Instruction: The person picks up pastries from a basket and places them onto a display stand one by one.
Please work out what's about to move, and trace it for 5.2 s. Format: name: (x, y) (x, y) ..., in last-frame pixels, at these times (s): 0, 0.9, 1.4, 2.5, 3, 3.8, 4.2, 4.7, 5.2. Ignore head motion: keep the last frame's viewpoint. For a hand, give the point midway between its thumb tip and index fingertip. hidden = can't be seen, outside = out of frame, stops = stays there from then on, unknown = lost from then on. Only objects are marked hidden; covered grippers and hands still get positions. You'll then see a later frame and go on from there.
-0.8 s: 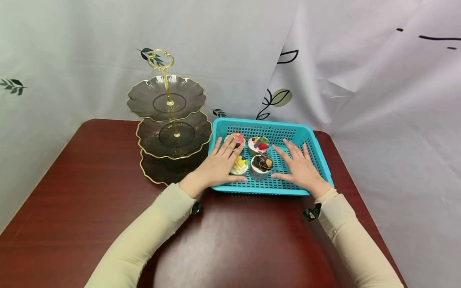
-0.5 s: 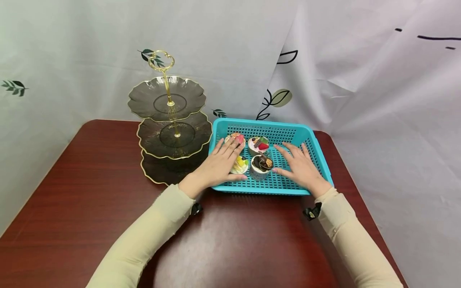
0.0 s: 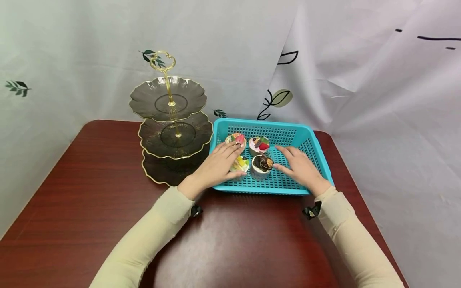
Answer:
left hand: (242, 161) (236, 170) (228, 177) (214, 179) stops
right hand: (273, 156) (269, 159) (268, 162) (262, 163) (260, 165) (259, 166) (259, 167) (261, 168) (262, 165)

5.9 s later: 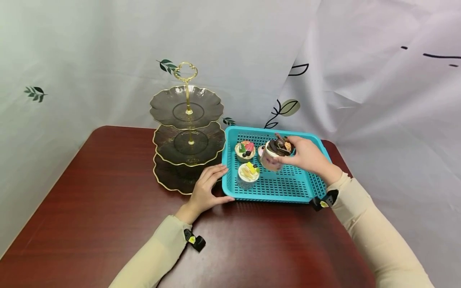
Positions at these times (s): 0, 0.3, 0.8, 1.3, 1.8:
chocolate-topped dessert cup: (276, 154) (273, 145) (267, 130) (262, 115) (253, 95)
right hand: (277, 153) (274, 144) (269, 128) (263, 113) (254, 94)

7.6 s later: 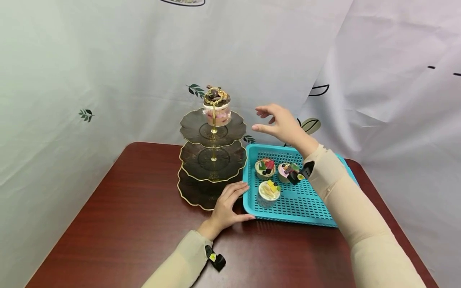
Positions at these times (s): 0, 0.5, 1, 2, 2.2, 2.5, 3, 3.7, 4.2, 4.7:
right hand: (251, 117) (255, 129) (257, 143) (263, 159) (265, 160) (268, 162) (270, 172) (270, 181) (268, 186) (267, 190)

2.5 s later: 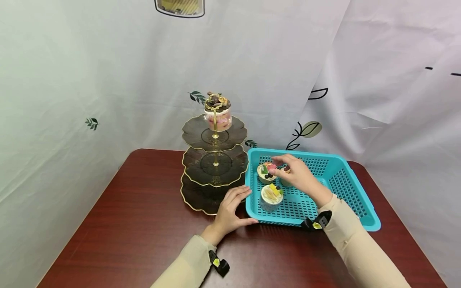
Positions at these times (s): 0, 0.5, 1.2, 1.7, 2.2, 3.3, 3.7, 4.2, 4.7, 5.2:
right hand: (269, 165) (271, 175) (272, 184) (270, 189) (269, 193) (270, 195) (270, 194) (270, 194) (272, 193) (272, 191)

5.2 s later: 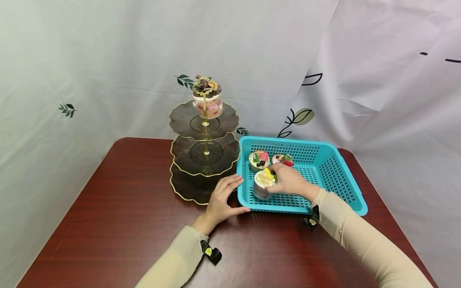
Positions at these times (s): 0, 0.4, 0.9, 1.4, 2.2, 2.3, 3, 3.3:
cream dessert cup with yellow fruit: (264, 183) (267, 176) (268, 168) (267, 163) (264, 144) (263, 142) (254, 124) (248, 118)
right hand: (265, 180) (268, 173) (269, 165) (270, 159) (267, 138) (266, 135) (257, 116) (251, 110)

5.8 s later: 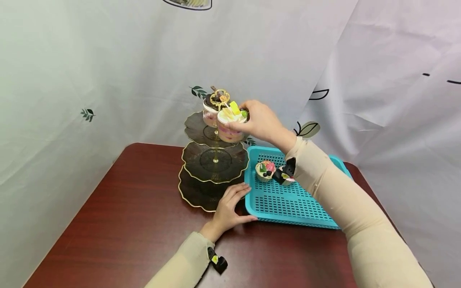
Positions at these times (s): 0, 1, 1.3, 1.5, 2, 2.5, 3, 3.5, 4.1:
right hand: (229, 118) (231, 114) (239, 111) (242, 113) (251, 119) (255, 126) (260, 140) (265, 150) (266, 160)

